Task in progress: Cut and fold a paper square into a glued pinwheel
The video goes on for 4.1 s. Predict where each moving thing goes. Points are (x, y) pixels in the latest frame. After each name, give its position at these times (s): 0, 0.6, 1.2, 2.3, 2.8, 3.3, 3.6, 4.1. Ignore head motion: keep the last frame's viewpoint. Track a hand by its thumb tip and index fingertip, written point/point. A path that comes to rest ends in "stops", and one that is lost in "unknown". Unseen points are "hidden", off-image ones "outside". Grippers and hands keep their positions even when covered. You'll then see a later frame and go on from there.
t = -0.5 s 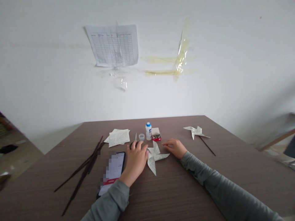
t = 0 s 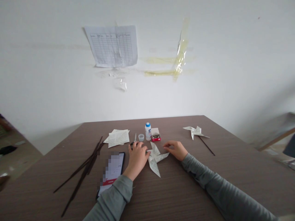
left hand: (146, 152)/(149, 153) (145, 152)/(147, 151) (148, 150)/(149, 150) (152, 156)/(152, 155) (151, 156)/(154, 154) stops
right hand: (163, 148)/(162, 149) (161, 148)/(163, 149) (157, 153)/(159, 154) (156, 156)/(157, 157) (157, 155)/(157, 155) (157, 154)/(157, 154) (158, 154)/(157, 155) (159, 154)/(159, 149)

